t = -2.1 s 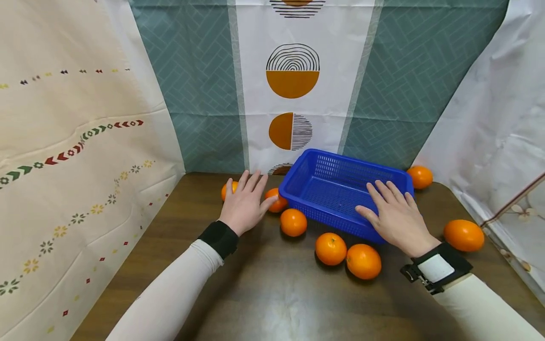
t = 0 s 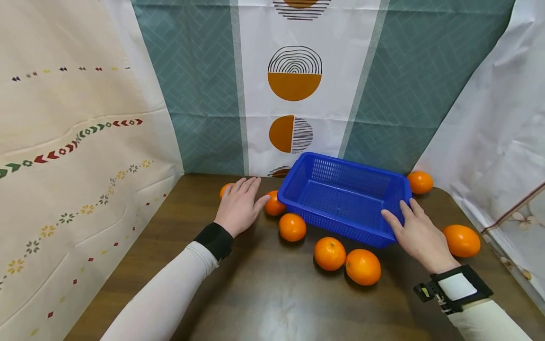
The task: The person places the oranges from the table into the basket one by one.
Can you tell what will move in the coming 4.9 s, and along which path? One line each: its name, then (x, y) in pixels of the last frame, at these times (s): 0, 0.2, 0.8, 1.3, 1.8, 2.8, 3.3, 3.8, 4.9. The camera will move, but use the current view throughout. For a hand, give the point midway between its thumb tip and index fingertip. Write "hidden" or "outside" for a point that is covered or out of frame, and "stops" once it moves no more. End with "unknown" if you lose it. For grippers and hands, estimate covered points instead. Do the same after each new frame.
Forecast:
blue plastic basket: (344, 197) (344, 197) (339, 197) (333, 195) (324, 193) (317, 192) stops
left hand: (262, 188) (262, 185) (270, 184) (277, 187) (272, 190) (263, 193) stops
right hand: (393, 208) (393, 206) (387, 200) (380, 196) (369, 192) (360, 189) (358, 193) (356, 211) (353, 220)

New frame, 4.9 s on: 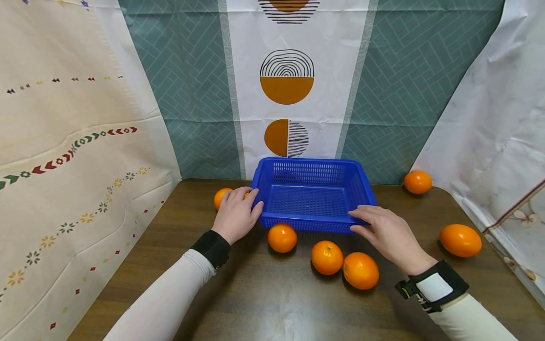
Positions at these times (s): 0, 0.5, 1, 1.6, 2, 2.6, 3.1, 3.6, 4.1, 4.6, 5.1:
left hand: (257, 197) (257, 197) (256, 195) (235, 190) (222, 189) (220, 188) (229, 191) (228, 194) (223, 195) (220, 196) (217, 190)

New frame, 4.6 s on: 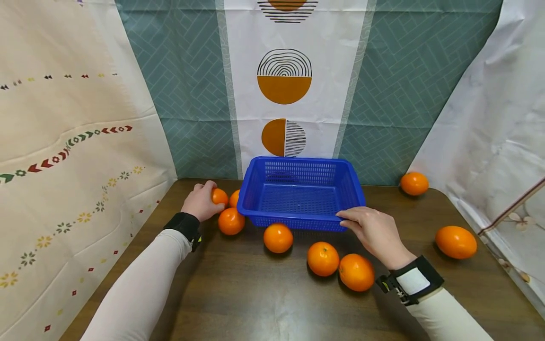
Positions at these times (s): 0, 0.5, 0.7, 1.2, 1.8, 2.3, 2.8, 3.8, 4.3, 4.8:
orange: (217, 199) (215, 192) (215, 190) (226, 180) (248, 179) (252, 184) (255, 185) (266, 192) (267, 194) (270, 196)
left hand: (216, 196) (214, 190) (214, 188) (225, 178) (249, 177) (254, 182) (258, 184) (267, 191) (271, 194) (273, 195)

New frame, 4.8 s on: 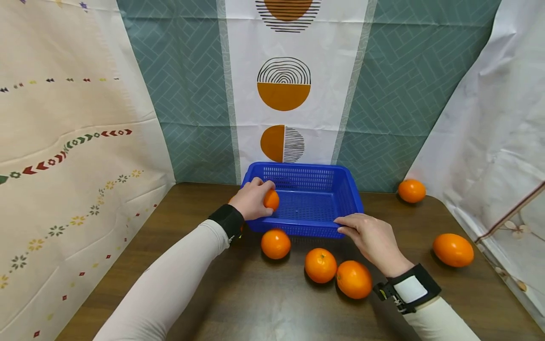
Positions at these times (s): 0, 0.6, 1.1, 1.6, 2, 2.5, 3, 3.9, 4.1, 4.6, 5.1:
left hand: (272, 199) (273, 204) (273, 208) (274, 208) (274, 208) (274, 208) (274, 208) (280, 200) (282, 197) (280, 189) (274, 185)

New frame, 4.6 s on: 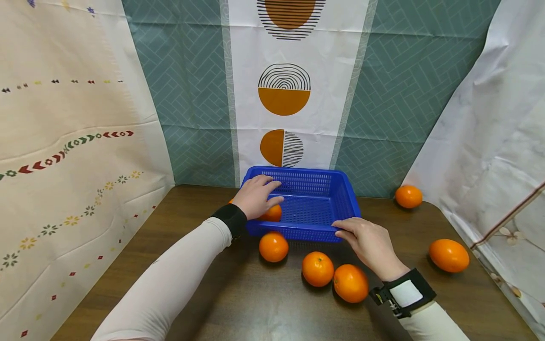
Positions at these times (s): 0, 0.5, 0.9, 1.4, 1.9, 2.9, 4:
left hand: (279, 192) (274, 188) (265, 185) (253, 183) (246, 183) (230, 183) (233, 192)

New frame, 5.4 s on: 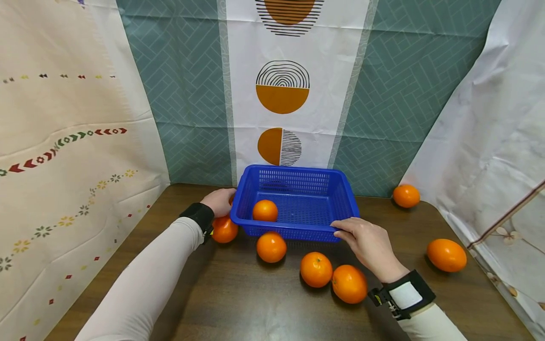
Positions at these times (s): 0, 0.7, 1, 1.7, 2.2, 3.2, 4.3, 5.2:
orange: (232, 203) (232, 203) (230, 200) (226, 195) (221, 189) (242, 175) (258, 179) (260, 182)
left hand: (237, 203) (237, 205) (235, 202) (230, 195) (223, 187) (244, 173) (261, 178) (263, 181)

